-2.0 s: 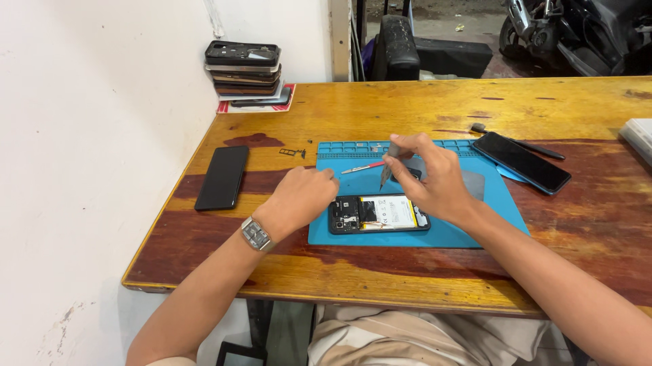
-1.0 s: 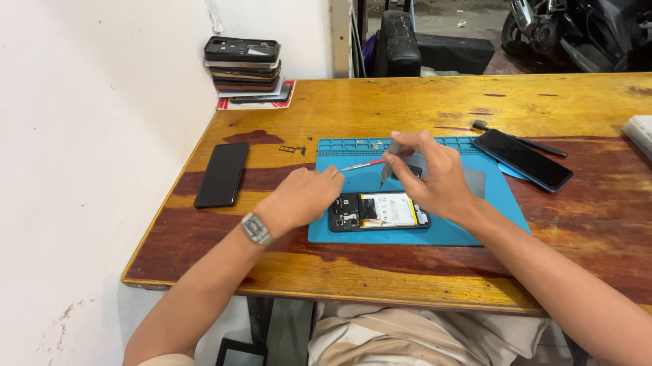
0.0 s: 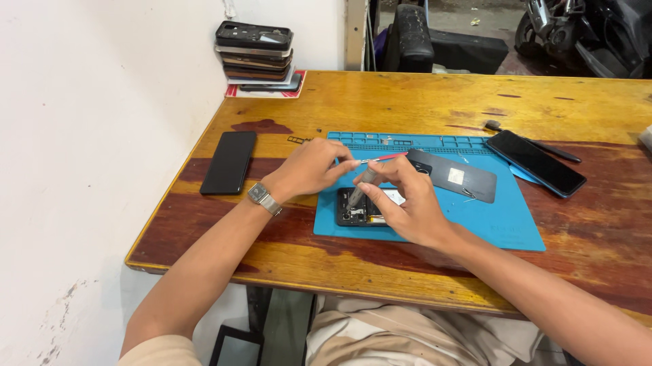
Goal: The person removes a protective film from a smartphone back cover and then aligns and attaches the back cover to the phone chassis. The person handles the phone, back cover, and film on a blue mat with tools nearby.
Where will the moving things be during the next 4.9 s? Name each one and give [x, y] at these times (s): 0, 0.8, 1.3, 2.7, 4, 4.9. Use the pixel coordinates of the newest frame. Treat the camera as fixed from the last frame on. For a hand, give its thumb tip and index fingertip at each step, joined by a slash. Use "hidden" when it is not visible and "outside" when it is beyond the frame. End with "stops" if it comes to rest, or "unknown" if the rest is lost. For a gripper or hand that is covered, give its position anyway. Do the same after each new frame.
grey precision screwdriver: [362, 187] [365, 190] [361, 196] [359, 192] [379, 173] [371, 188]
left hand: [357, 166]/[347, 168] [365, 166]/[361, 167] [352, 165]/[347, 188] [342, 129]/[337, 180] [344, 223]/[351, 220] [341, 191]/[342, 191]
right hand: [366, 189]/[370, 170] [363, 194]/[371, 175] [366, 190]/[370, 180] [360, 198]/[363, 183] [377, 179]/[387, 150] [370, 190]/[372, 160]

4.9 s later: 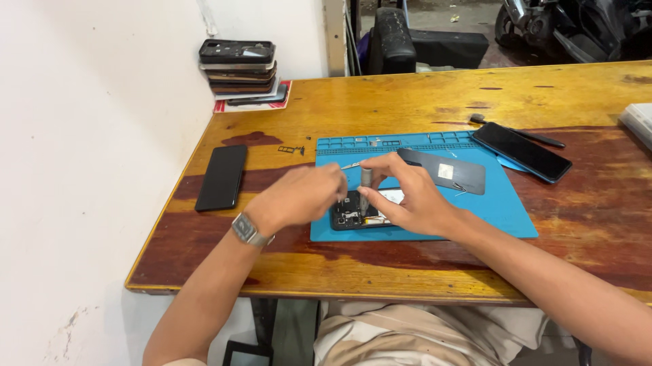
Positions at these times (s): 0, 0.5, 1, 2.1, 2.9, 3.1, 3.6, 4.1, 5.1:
grey precision screwdriver: [365, 191] [361, 194] [363, 194] [369, 196] [371, 196] [370, 195] [370, 193] [369, 192] [378, 169]
left hand: [336, 196]/[337, 196] [336, 185]/[332, 182] [345, 174]/[340, 175] [348, 174]/[364, 190] [356, 170]/[365, 194] [338, 152]/[356, 176] [358, 171]/[365, 194] [339, 242]/[343, 189] [341, 231]/[337, 191]
right hand: [364, 194]/[363, 164] [361, 198]/[363, 168] [361, 198]/[361, 169] [371, 187]/[379, 180] [385, 169]/[377, 174] [385, 172]/[377, 178] [382, 170]/[374, 173] [365, 194]/[371, 176] [377, 179]/[369, 156]

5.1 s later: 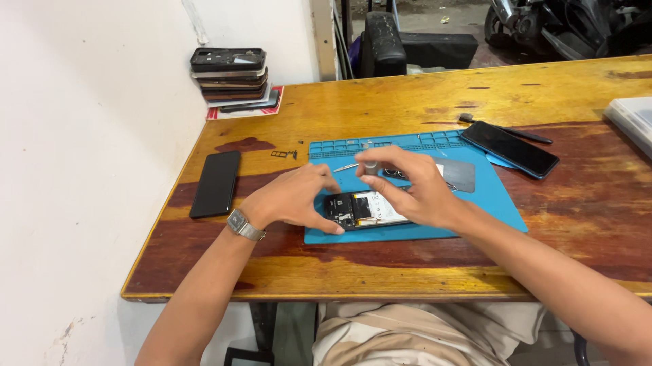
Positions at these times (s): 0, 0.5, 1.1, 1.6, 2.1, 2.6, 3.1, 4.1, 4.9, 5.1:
grey precision screwdriver: [370, 171] [360, 196] [357, 200] [357, 200] [363, 195] [356, 189] stops
left hand: [336, 234]/[332, 194] [346, 186]/[348, 186] [326, 173]/[359, 186] [309, 162]/[319, 193] [309, 132]/[317, 176] [326, 146]/[337, 183] [328, 148]/[341, 183] [338, 160]/[356, 169] [322, 144]/[339, 166] [325, 147]/[351, 157]
right hand: [369, 181]/[360, 159] [359, 194]/[360, 179] [360, 194]/[354, 180] [357, 206]/[356, 195] [361, 193]/[362, 174] [358, 189]/[363, 172] [361, 182]/[360, 161] [353, 192]/[352, 166] [356, 186]/[354, 163] [357, 186]/[354, 165]

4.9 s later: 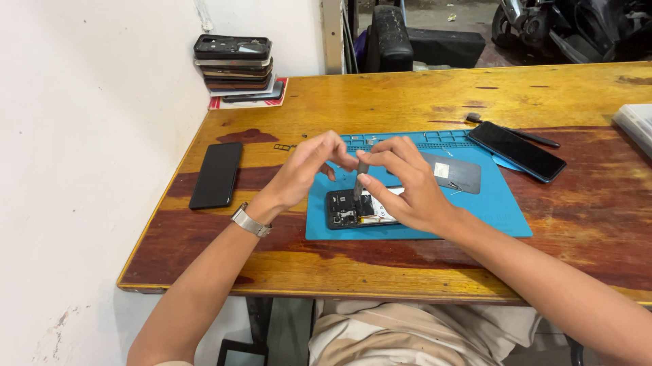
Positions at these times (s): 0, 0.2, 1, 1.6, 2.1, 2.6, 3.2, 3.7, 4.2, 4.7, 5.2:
opened phone chassis with exposed battery: [373, 207] [373, 207] [373, 207] [373, 207] [373, 207] [373, 207] [376, 204] [378, 197] [378, 185] [380, 184] [380, 166]
grey precision screwdriver: [360, 180] [360, 180] [360, 181] [359, 187] [360, 184] [371, 159] [431, 107] [426, 184] [429, 176] [444, 162] [442, 161]
left hand: [328, 137]/[344, 161] [332, 141]/[357, 152] [352, 154]/[336, 191] [343, 160]/[355, 179] [340, 162]/[363, 174] [355, 175]/[327, 197] [344, 235]/[342, 190] [345, 221]/[349, 176] [348, 207]/[347, 171] [352, 179]/[344, 176] [347, 166]/[340, 166]
right hand: [361, 181]/[360, 158] [362, 182]/[360, 160] [364, 179]/[364, 162] [357, 186]/[357, 172] [361, 178]/[363, 164] [376, 156]/[375, 129] [430, 107]/[424, 91] [418, 226]/[420, 182] [420, 212]/[423, 167] [428, 174]/[423, 170] [422, 166]/[416, 169]

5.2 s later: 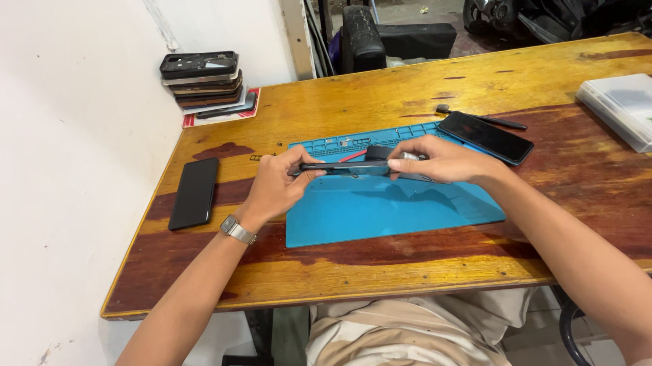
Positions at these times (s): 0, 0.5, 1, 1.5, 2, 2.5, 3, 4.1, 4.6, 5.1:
opened phone chassis with exposed battery: [351, 168] [353, 177] [348, 175] [346, 171] [343, 171] [340, 170] [289, 121] [297, 128] stops
grey precision screwdriver: [413, 157] [411, 160] [407, 161] [407, 156] [406, 171] [404, 171] [440, 133] [457, 140] [426, 148] [441, 165]
dark phone back cover with white sticker: [385, 154] [385, 154] [385, 154] [385, 154] [385, 154] [385, 154] [407, 165] [407, 160] [414, 166] [433, 189]
left hand: [320, 172]/[313, 172] [317, 199]/[321, 160] [341, 203]/[321, 163] [335, 182]/[328, 164] [312, 148]/[316, 186] [317, 157]/[325, 171] [257, 116]/[272, 130] [265, 122]/[279, 139] stops
right hand: [392, 164]/[389, 167] [394, 192]/[381, 156] [387, 194]/[379, 165] [383, 159]/[382, 150] [392, 128]/[381, 169] [390, 137]/[381, 172] [417, 161]/[431, 137] [467, 148]/[469, 143] [411, 172]/[425, 149] [434, 188]/[434, 150]

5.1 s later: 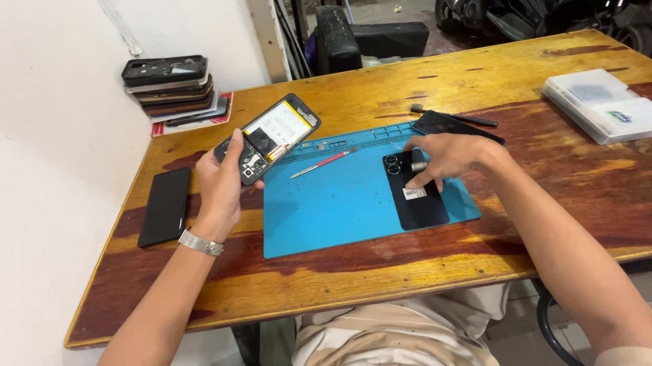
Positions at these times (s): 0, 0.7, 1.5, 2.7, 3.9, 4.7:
opened phone chassis with exposed battery: [267, 138] [265, 139] [260, 134] [258, 139] [251, 134] [252, 135]
grey precision screwdriver: [421, 166] [374, 172] [329, 174] [345, 219] [351, 200] [350, 166]
dark phone back cover with white sticker: [414, 190] [358, 198] [318, 197] [323, 216] [299, 215] [297, 178]
left hand: [238, 132]/[254, 148] [236, 132]/[253, 147] [230, 130]/[248, 144] [227, 132]/[249, 141] [219, 127]/[244, 139] [220, 128]/[245, 139]
right hand: [415, 190]/[413, 151] [357, 198]/[370, 161] [310, 191]/[338, 178] [335, 256]/[316, 213] [320, 222]/[296, 210] [300, 185]/[289, 175]

